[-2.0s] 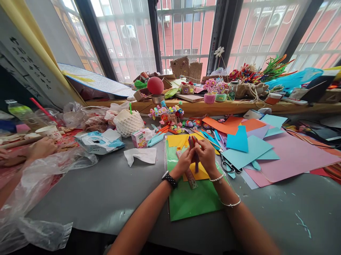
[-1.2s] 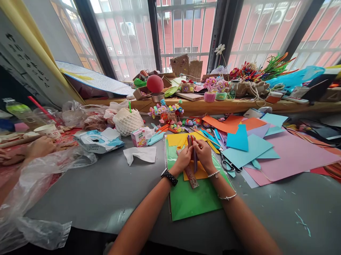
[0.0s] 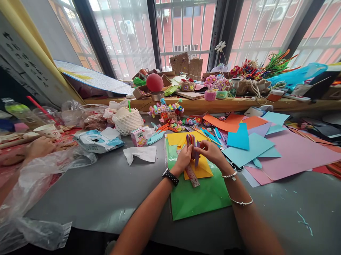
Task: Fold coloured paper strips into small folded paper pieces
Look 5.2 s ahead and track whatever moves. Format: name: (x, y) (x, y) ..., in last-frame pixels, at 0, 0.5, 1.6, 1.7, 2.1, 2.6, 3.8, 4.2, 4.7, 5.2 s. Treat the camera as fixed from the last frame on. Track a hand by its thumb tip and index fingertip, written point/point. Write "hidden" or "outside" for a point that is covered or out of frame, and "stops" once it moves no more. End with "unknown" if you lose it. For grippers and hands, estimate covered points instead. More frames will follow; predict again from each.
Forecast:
left hand: (193, 145)/(195, 148) (193, 145)/(196, 146) (191, 145)/(195, 146) (192, 144)/(196, 146) (193, 144)/(197, 143) (193, 143)/(197, 141) (194, 145)/(197, 147) (195, 145)/(199, 143) (195, 145)/(198, 145) (194, 144)/(195, 147)
right hand: (194, 149)/(198, 151) (196, 147)/(195, 146) (192, 147)/(194, 149) (193, 144)/(193, 147) (195, 142)/(195, 143) (194, 142)/(195, 143) (194, 142)/(194, 144) (195, 142)/(194, 146) (194, 142)/(193, 149) (196, 141)/(193, 149)

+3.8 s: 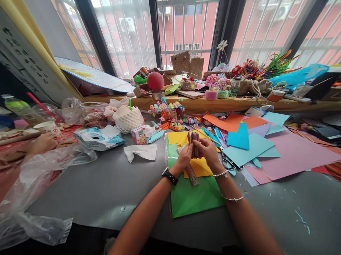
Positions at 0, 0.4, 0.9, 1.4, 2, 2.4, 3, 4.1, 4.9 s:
bundle of folded coloured paper strips: (194, 145) (194, 145) (193, 145) (192, 144) (187, 141) (185, 141) (190, 142) (191, 143) (192, 147)
left hand: (195, 144)/(198, 146) (195, 143)/(199, 142) (195, 144)/(199, 144) (194, 143)/(195, 146) (191, 141)/(191, 147) (189, 139)/(189, 146) (190, 142)/(192, 144) (193, 143)/(194, 149) (195, 145)/(196, 153)
right hand: (195, 141)/(195, 142) (195, 141)/(195, 144) (195, 141)/(194, 148) (197, 140)/(194, 147) (202, 137)/(199, 146) (198, 139)/(196, 147) (196, 140)/(194, 147) (195, 140)/(192, 149) (194, 143)/(197, 152)

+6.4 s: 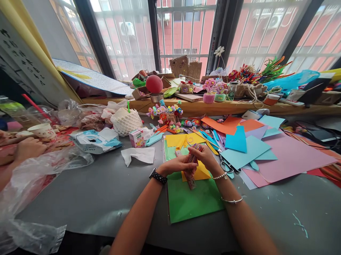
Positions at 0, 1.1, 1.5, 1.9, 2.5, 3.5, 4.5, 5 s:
left hand: (199, 165)/(195, 170) (198, 157)/(192, 161) (196, 155)/(190, 163) (198, 159)/(189, 164) (188, 168)/(177, 166) (187, 158)/(191, 152) (187, 155)/(190, 154) (189, 150)/(189, 155)
right hand: (189, 149)/(195, 155) (190, 147)/(193, 153) (195, 151)/(189, 152) (192, 151)/(189, 153) (189, 170)/(184, 159) (196, 157)/(194, 154) stops

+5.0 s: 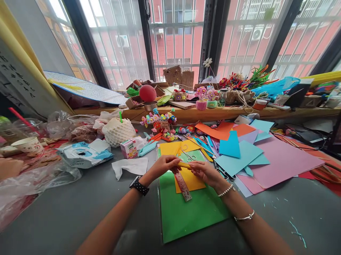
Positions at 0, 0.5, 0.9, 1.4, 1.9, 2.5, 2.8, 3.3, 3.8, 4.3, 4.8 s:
left hand: (182, 160)/(182, 165) (181, 162)/(184, 162) (183, 164)/(187, 159) (183, 164)/(188, 160) (182, 166)/(187, 162) (182, 167)/(187, 162) (182, 167)/(187, 163) (181, 169)/(187, 163) (181, 167)/(187, 164) (181, 167)/(185, 165) (180, 168)/(184, 166)

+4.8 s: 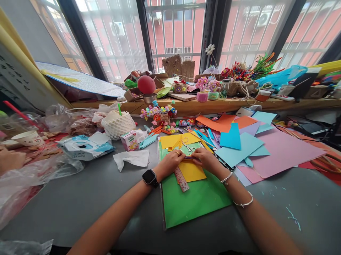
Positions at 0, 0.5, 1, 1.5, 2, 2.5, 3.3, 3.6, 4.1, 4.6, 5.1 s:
bundle of folded coloured paper strips: (188, 159) (189, 155) (185, 148) (186, 149) (188, 152) (188, 151) (191, 151) stops
left hand: (181, 159)/(185, 158) (180, 155)/(187, 154) (187, 150)/(184, 144) (190, 148)/(189, 147) (191, 150)/(191, 149) (190, 149)/(190, 148) (192, 151)/(192, 147) stops
right hand: (193, 160)/(191, 159) (194, 156)/(191, 156) (193, 154)/(190, 153) (193, 154)/(192, 155) (192, 153)/(193, 155) (194, 151)/(195, 153) (197, 150)/(196, 150) (197, 152)/(196, 152) (194, 155)/(194, 155) stops

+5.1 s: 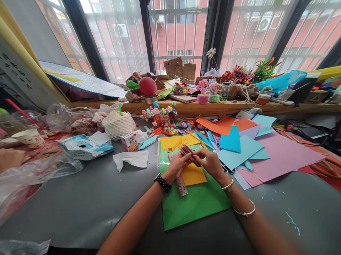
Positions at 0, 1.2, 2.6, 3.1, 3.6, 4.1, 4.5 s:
bundle of folded coloured paper strips: (190, 155) (190, 155) (189, 153) (193, 153) (194, 154) stops
left hand: (192, 154)/(193, 151) (191, 153)/(192, 150) (195, 154)/(195, 154) (198, 158)/(198, 161) (196, 157)/(199, 162) (201, 158)/(203, 159) (199, 159)/(200, 160)
right hand: (194, 156)/(194, 157) (196, 154)/(194, 157) (193, 158)/(195, 160) (194, 159)/(193, 147) (193, 155)/(191, 150) (198, 149)/(197, 149) (197, 150)/(197, 151)

